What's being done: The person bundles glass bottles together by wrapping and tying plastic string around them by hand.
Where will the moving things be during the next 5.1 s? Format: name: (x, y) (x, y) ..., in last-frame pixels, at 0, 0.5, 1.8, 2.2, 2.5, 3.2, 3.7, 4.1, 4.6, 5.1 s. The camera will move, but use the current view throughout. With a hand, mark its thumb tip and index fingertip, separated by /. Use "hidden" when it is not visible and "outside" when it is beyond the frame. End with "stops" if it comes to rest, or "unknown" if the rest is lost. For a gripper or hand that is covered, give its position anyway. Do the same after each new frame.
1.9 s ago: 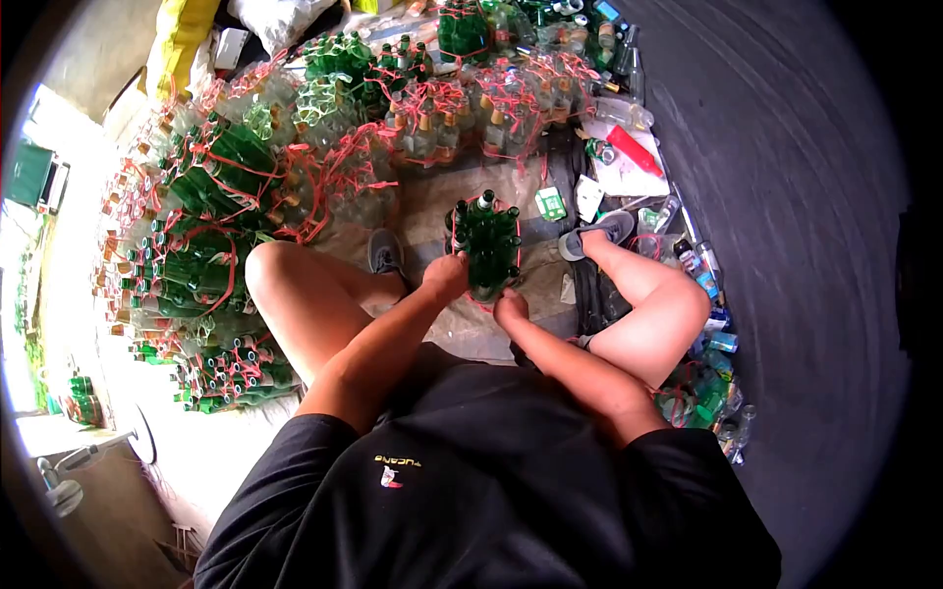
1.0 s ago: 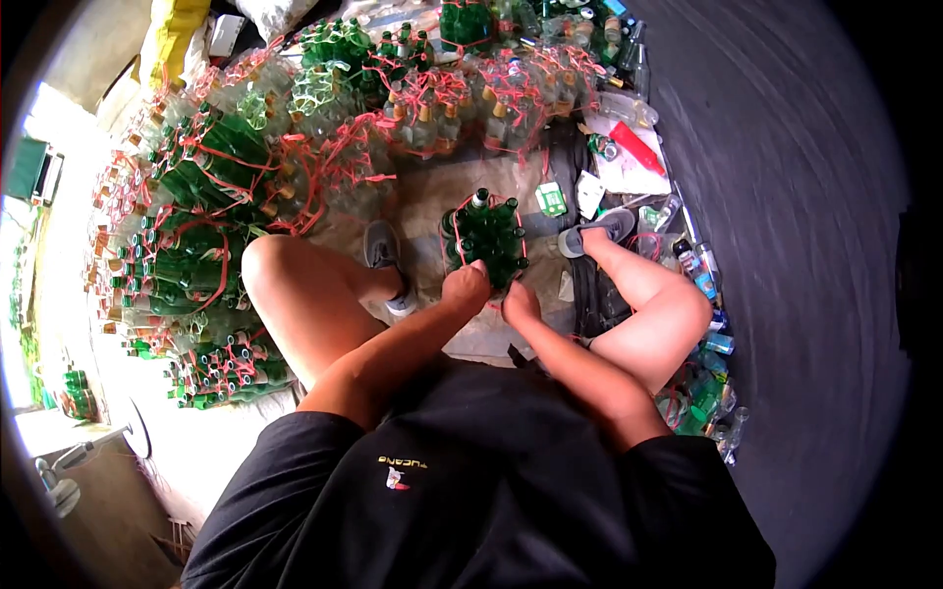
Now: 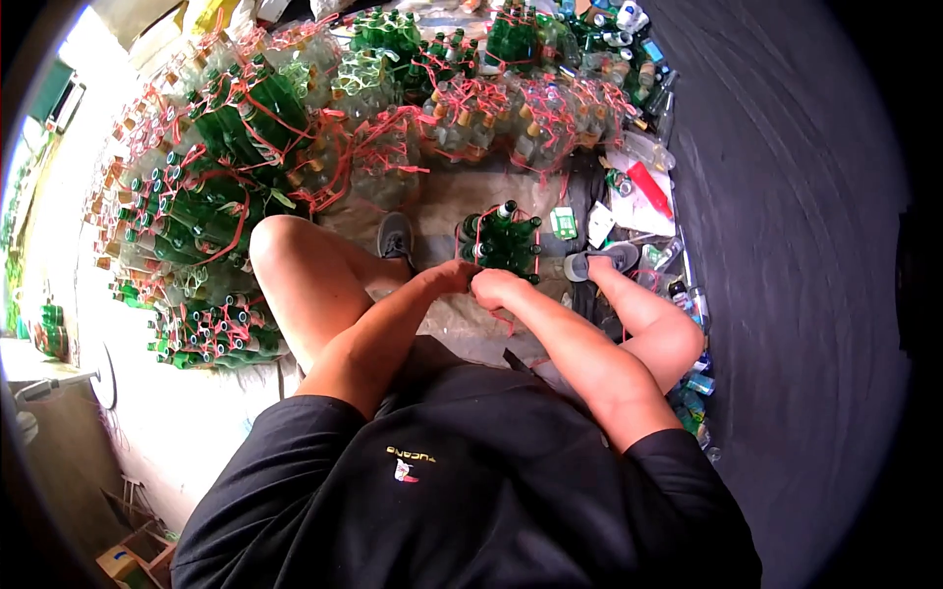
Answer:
bundle of green glass bottles: (500, 246) (499, 245) (499, 242) (502, 246) (506, 250) (513, 245) (518, 247) (521, 246) (516, 246) (510, 244)
red plastic string: (498, 314) (488, 306) (499, 307) (506, 290) (499, 305) (528, 307) (517, 303) (517, 305) (512, 300) (513, 298)
left hand: (473, 291)/(484, 276) (474, 297)/(481, 282) (499, 292)/(492, 279) (496, 289)/(498, 274) (499, 289)/(499, 274) (524, 288)/(520, 274) (511, 281)/(505, 281) (523, 290)/(526, 290) (510, 290)/(509, 288) (510, 295)/(502, 290)
right hand: (486, 299)/(484, 298) (480, 275)/(476, 272) (503, 273)/(509, 273) (514, 284)/(522, 288) (499, 305)/(496, 310) (532, 287)/(536, 286) (518, 305)/(517, 305) (507, 294)/(507, 294) (499, 293)/(503, 286) (503, 299)/(508, 304)

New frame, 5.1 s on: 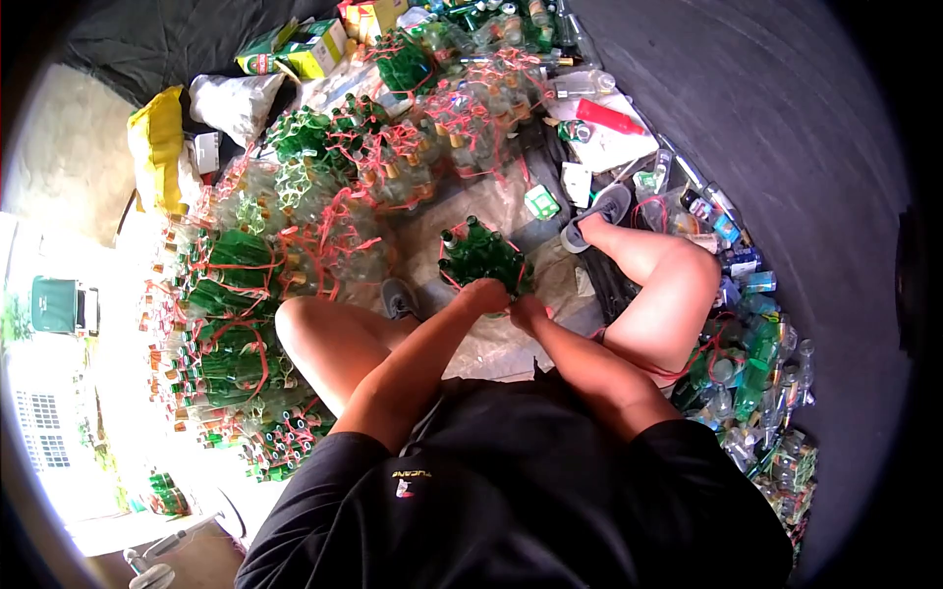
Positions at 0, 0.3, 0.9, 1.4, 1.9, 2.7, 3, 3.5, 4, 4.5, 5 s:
red plastic string: (511, 306) (507, 308) (495, 311) (497, 314) (502, 312) (500, 318) (490, 319) (507, 321) (507, 324) (497, 341) (496, 343)
left hand: (504, 307)/(496, 305) (486, 299)/(487, 297) (475, 299)/(474, 299) (482, 303)/(480, 303) (487, 310)/(486, 307) (478, 307)/(478, 307) (477, 302)/(477, 299) (507, 315)/(506, 322) (509, 322)/(513, 327) (503, 323)/(510, 325) (488, 328)/(499, 325)
right hand: (504, 310)/(514, 311) (500, 313)/(510, 306) (508, 316)/(507, 310) (506, 312)/(507, 307) (492, 301)/(500, 300) (494, 331)/(502, 333) (479, 337)/(487, 341) (492, 361)/(500, 359) (497, 370)/(501, 364) (468, 268)/(471, 238) (468, 264)/(462, 241)

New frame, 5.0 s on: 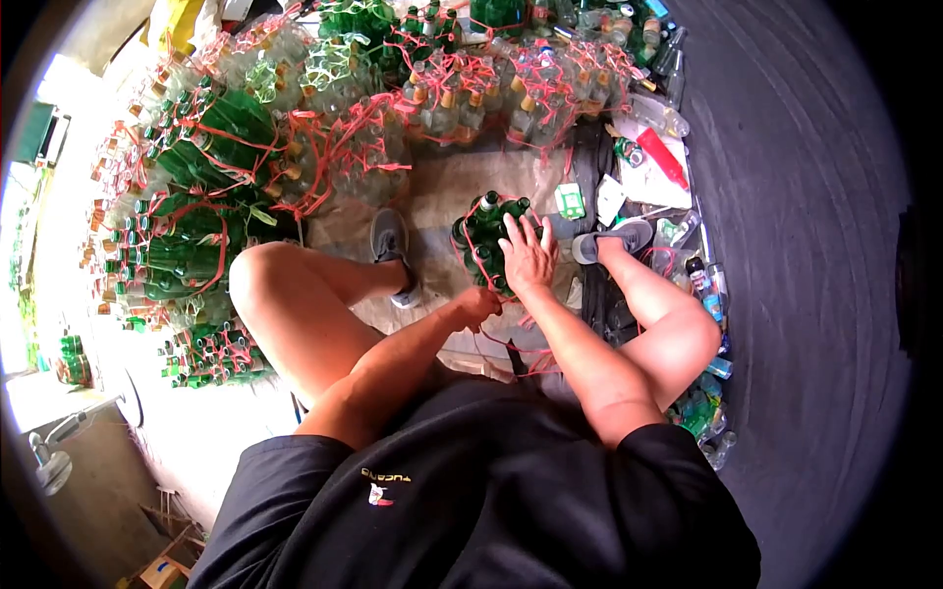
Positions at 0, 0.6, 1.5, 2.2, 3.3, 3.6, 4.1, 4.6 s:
red plastic string: (494, 331) (491, 325) (491, 298) (491, 277) (489, 279) (488, 275) (507, 296) (511, 302)
left hand: (493, 314)/(503, 314) (489, 293)/(492, 295) (487, 282)/(488, 291) (483, 272)/(485, 272) (487, 262)/(489, 265) (486, 257)/(493, 262) (503, 286)/(498, 277) (507, 304)/(505, 291)
right hand: (505, 242)/(511, 216) (505, 243)/(513, 217) (496, 281)/(494, 295) (515, 261)/(513, 263) (496, 263)/(499, 266) (500, 260)/(501, 264) (511, 259)/(509, 262) (511, 267)/(510, 265)

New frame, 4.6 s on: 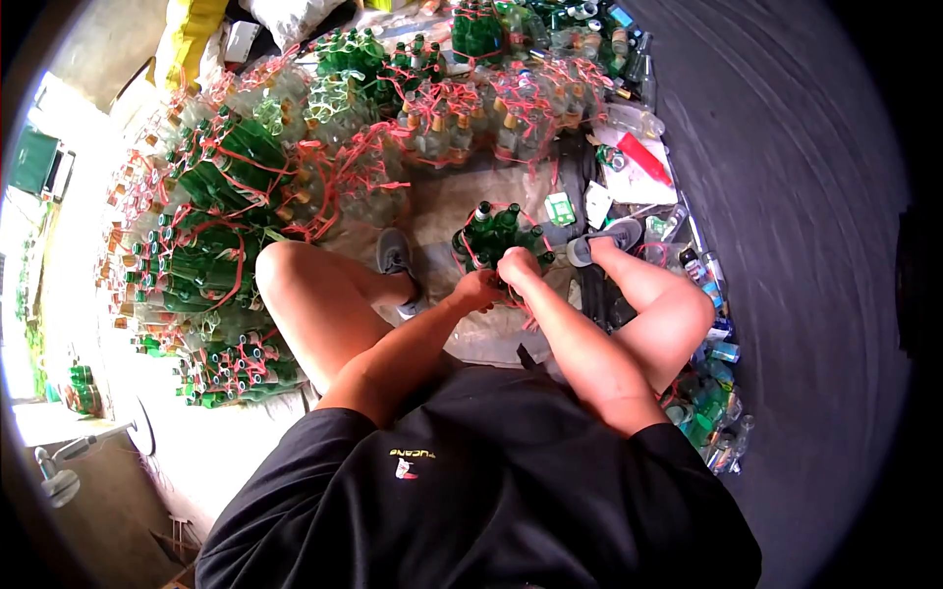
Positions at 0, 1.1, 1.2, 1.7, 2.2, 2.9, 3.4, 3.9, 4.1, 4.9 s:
red plastic string: (510, 297) (516, 290) (518, 290) (539, 274) (537, 301) stops
left hand: (506, 298)/(504, 288) (505, 281)/(500, 274) (505, 279)/(501, 275) (508, 270)/(502, 272) (511, 270)/(506, 274) (521, 277)/(517, 280) (527, 280)/(525, 279) stops
right hand: (506, 265)/(506, 265) (519, 268)/(526, 269) (519, 269)/(527, 269) (549, 267)/(557, 278) (549, 279)/(545, 279) (541, 281)/(533, 280) (532, 277)/(528, 279) (537, 283)/(531, 283) (547, 284)/(545, 281) (540, 275)/(539, 276)

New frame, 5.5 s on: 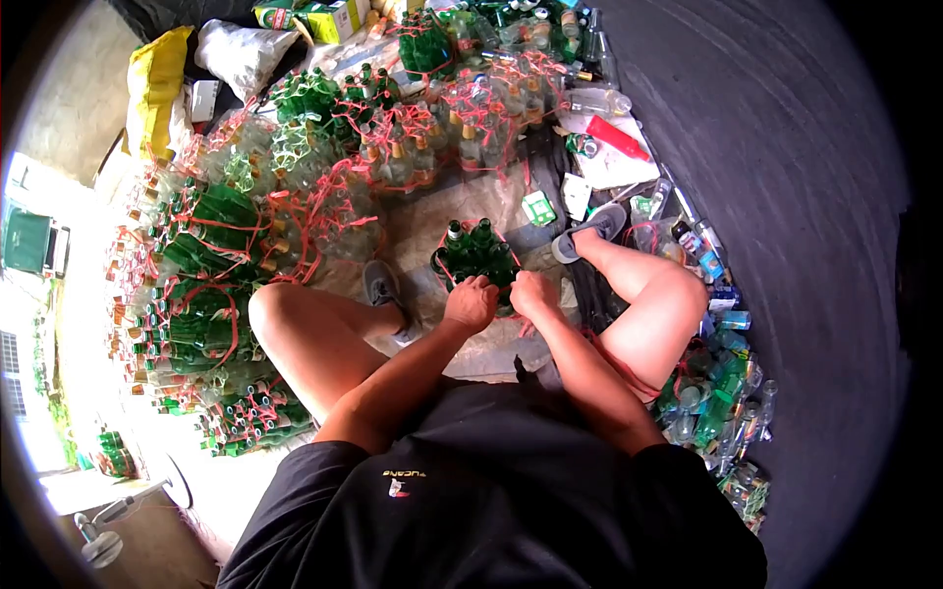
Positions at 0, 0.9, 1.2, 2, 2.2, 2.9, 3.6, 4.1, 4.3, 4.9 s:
red plastic string: (519, 317) (520, 326) (507, 335) (487, 315) (488, 314) (489, 310) (483, 304) (481, 300) (480, 300) (486, 294)
left hand: (495, 295)/(492, 294) (490, 305)/(486, 300) (492, 304)/(489, 303) (488, 311)/(486, 309) (486, 306)/(481, 303) (482, 295)/(476, 293) (489, 285)/(487, 282) (486, 280)/(490, 274) (490, 283)/(494, 278) (491, 269)/(493, 265)
right hand: (520, 287)/(520, 287) (510, 305)/(516, 310) (492, 325)/(496, 330) (486, 306)/(492, 316) (485, 314)/(492, 322) (493, 315)/(489, 314) (499, 315)/(499, 317) (497, 312)/(498, 310) (495, 314)/(497, 311) (500, 314)/(500, 318)

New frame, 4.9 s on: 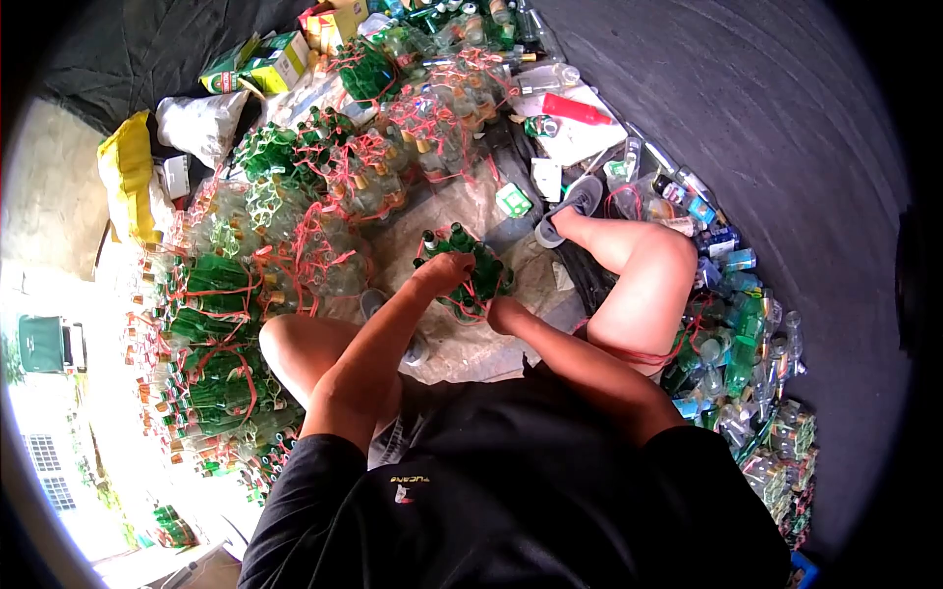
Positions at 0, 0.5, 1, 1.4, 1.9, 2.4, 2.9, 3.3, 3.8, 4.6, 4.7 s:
red plastic string: (471, 299) (471, 294) (474, 292) (476, 299) (488, 319) (497, 318) (514, 316) stops
left hand: (468, 274)/(471, 270) (467, 271)/(471, 269) (473, 265)/(478, 267) (468, 267)/(475, 265) (477, 299)/(477, 299) (473, 301)/(477, 299) (475, 305)/(478, 302) (477, 300)/(482, 298) stops
right hand: (492, 315)/(493, 319) (494, 318)/(496, 319) (491, 320)/(491, 321) (503, 321)/(504, 324) (513, 323)/(511, 323) (484, 285)/(488, 289) (506, 280)/(506, 284) (505, 299)/(505, 307) (509, 303)/(507, 313) (521, 295)/(516, 302) (523, 294)/(520, 302)

